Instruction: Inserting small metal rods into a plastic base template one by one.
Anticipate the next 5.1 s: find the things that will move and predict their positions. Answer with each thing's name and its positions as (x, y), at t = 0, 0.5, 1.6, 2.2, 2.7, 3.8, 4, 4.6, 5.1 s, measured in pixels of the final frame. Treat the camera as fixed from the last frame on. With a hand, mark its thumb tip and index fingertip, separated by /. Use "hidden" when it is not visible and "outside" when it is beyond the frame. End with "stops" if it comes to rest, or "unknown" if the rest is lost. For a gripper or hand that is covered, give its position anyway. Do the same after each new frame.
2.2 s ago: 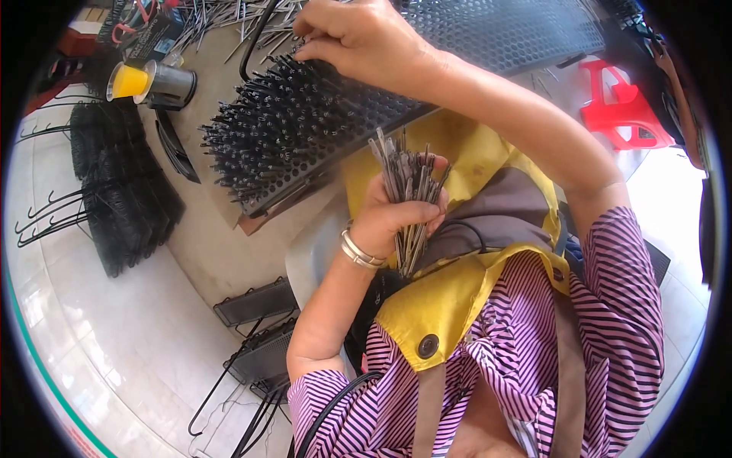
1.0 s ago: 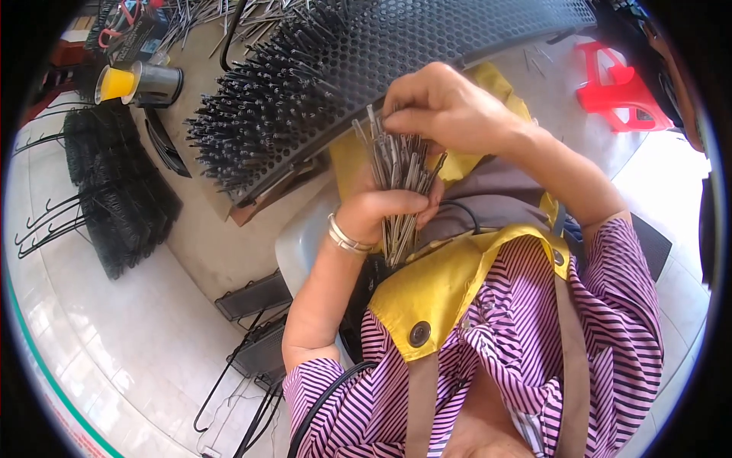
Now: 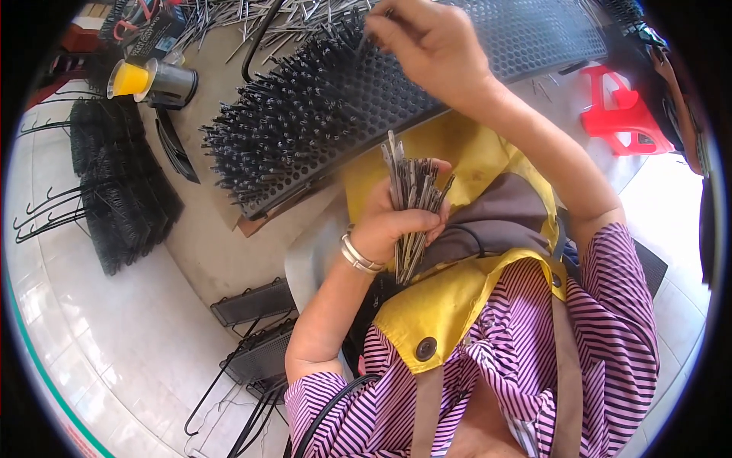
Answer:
small bunch of metal rods: hidden hidden hidden (423, 140) (385, 49) hidden hidden hidden hidden
small bunch of metal rods: hidden hidden hidden hidden hidden hidden hidden (418, 151) (411, 24)
left hand: (435, 225)/(442, 166) (437, 223)/(442, 168) (429, 245)/(452, 194) (430, 232)/(448, 185) (434, 232)/(444, 184) (435, 233)/(445, 182) (431, 232)/(443, 181) (439, 230)/(450, 190) (436, 230)/(446, 189)
right hand: (380, 17)/(399, 24) (345, 53)/(355, 50) (403, 162)/(394, 156) (423, 128)/(419, 125) (421, 7)/(414, 9) (348, 74)/(352, 68) (377, 117)/(380, 104) (411, 118)/(406, 117) outside

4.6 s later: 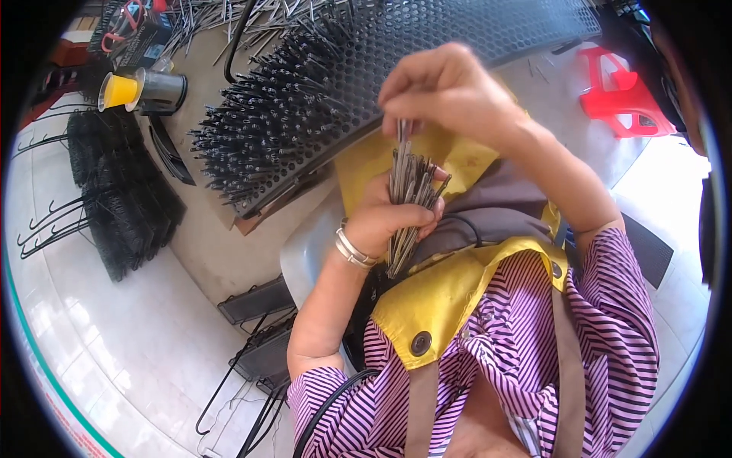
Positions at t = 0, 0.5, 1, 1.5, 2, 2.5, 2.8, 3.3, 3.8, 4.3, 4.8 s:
bundle of metal rods: (409, 204) (408, 202) (407, 200) (408, 199) (388, 191) (405, 207) (413, 197) (423, 181) (425, 182) (419, 181) (396, 178)
small bunch of metal rods: (404, 137) (386, 10) hidden hidden hidden hidden hidden hidden hidden hidden hidden
left hand: (431, 218)/(442, 177) (428, 218)/(438, 175) (426, 217)/(436, 174) (427, 216)/(437, 171) (410, 193)/(414, 143) (417, 202)/(421, 185) (425, 199)/(426, 171) (444, 190)/(445, 177) (447, 188)/(447, 175) (439, 189)/(439, 176) (426, 182)/(418, 160)
right hand: (394, 105)/(389, 104) outside (365, 18)/(364, 7) (339, 23)/(345, 20) (418, 91)/(414, 73) (427, 164)/(418, 168) (431, 168)/(423, 155) (446, 163)/(444, 151) (450, 156)/(444, 151) (440, 165)/(437, 159) (420, 159)/(417, 153)

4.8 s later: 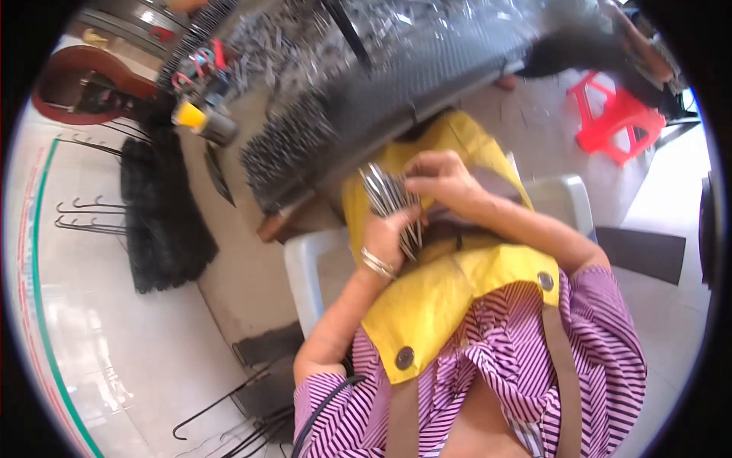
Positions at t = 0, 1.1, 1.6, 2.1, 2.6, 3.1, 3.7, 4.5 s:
bundle of metal rods: (393, 206) (399, 210) (376, 211) (357, 220) (372, 224) (379, 226) (376, 221) (382, 221)
small bunch of metal rods: hidden (425, 198) (417, 122) (347, 75) hidden hidden hidden hidden
left hand: (418, 208)/(412, 191) (424, 212)/(411, 190) (391, 196)/(393, 200) (373, 207)/(372, 213) (389, 214)/(389, 218) (397, 217)/(396, 219) (394, 216)/(393, 210) (396, 218)/(396, 213)
right hand: (410, 185)/(409, 182) (419, 188)/(419, 186) (433, 91)/(428, 89) (350, 53)/(350, 51) (342, 59)/(343, 58) (338, 67)/(340, 65) (351, 95)/(350, 71) (304, 39)/outside

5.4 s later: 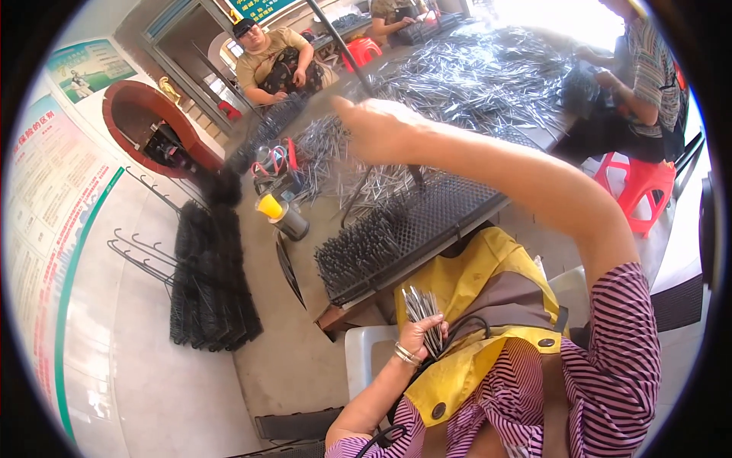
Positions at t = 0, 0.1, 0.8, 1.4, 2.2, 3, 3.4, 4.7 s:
bundle of metal rods: (426, 319) (428, 318) (426, 317) (424, 321) (425, 321) (359, 306) (349, 301) (310, 323)
black perforated template tray: (429, 220) (429, 220) (429, 220) (429, 220) (429, 220) (433, 210) (427, 212) (411, 232)
left hand: (440, 318)/(439, 312) (441, 316)/(440, 311) (439, 315)/(440, 312) (439, 319)/(438, 313) (440, 318)/(439, 314) (368, 293)/(367, 295) (356, 286)/(355, 287) (319, 306)/(318, 307)
right hand: (362, 142)/(351, 112) (380, 162)/(367, 137) (397, 197)/(380, 167) (435, 226)/(437, 209) (410, 232)/(410, 215) (536, 150)/(548, 142) (531, 147)/(538, 140) (501, 194)/(512, 169)

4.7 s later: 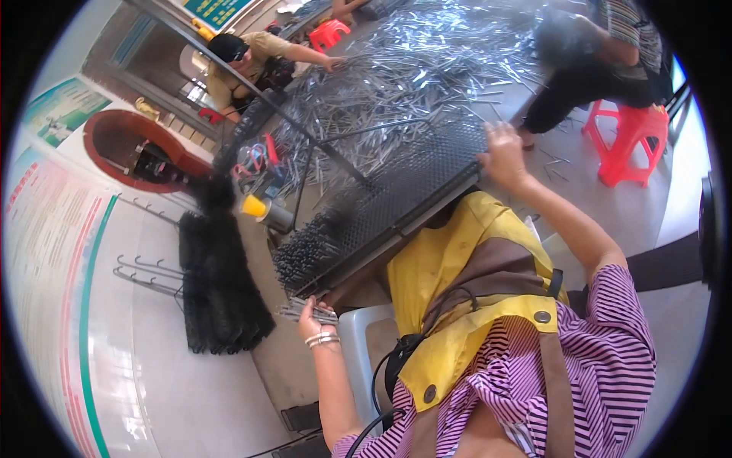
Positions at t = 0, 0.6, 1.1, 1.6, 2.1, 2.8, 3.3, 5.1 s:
bundle of metal rods: (307, 313) (392, 256) (403, 266) (409, 279) (412, 285) (420, 292) stops
black perforated template tray: (387, 210) (376, 221) stops
small bunch of metal rods: hidden hidden hidden (437, 262) (402, 189) (372, 173) (377, 182) hidden
left hand: (312, 295)/(312, 296) (413, 249)/(409, 241) (418, 258)/(419, 247) (432, 275)/(424, 260) (432, 281)/(431, 277) (440, 288)/(440, 287) stops
right hand: (480, 157)/(486, 129) (402, 241)/(400, 237) (408, 246)/(411, 248) (429, 255)/(433, 256) (403, 172)/(403, 171) (371, 167)/(372, 164) (379, 178)/(375, 175) (351, 191)/(356, 188)

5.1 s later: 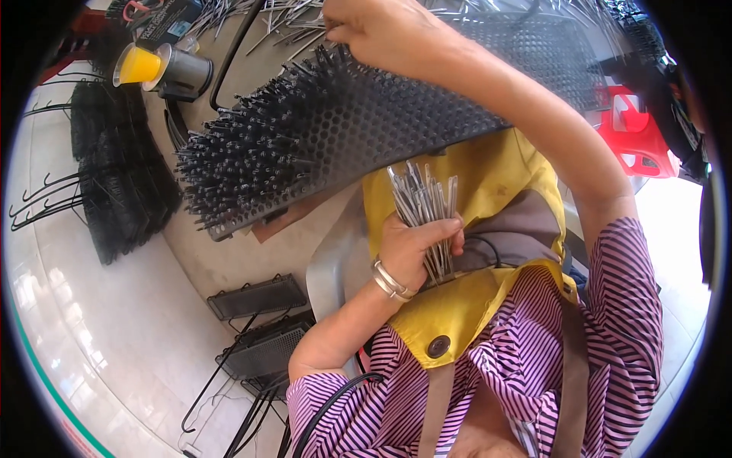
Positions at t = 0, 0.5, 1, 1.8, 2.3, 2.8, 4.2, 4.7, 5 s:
bundle of metal rods: (427, 219) (426, 216) (418, 208) (398, 201) (391, 197) (406, 204) stops
small bunch of metal rods: hidden hidden hidden hidden (446, 172) (431, 40) (356, 26) hidden hidden
left hand: (456, 221)/(454, 219) (456, 218)/(456, 215) (445, 211)/(442, 194) (428, 197)/(426, 180) (425, 193)/(419, 179) (436, 201)/(431, 193) (438, 204)/(434, 193) stops
right hand: (343, 32)/(352, 28) (354, 16)/(370, 21) (334, 26)/(347, 20) (423, 164)/(429, 157) (441, 156)/(438, 154) (459, 10)/(459, 5) (357, 28)/(364, 17) (332, 14)/(347, 13) (330, 31)/(334, 26)

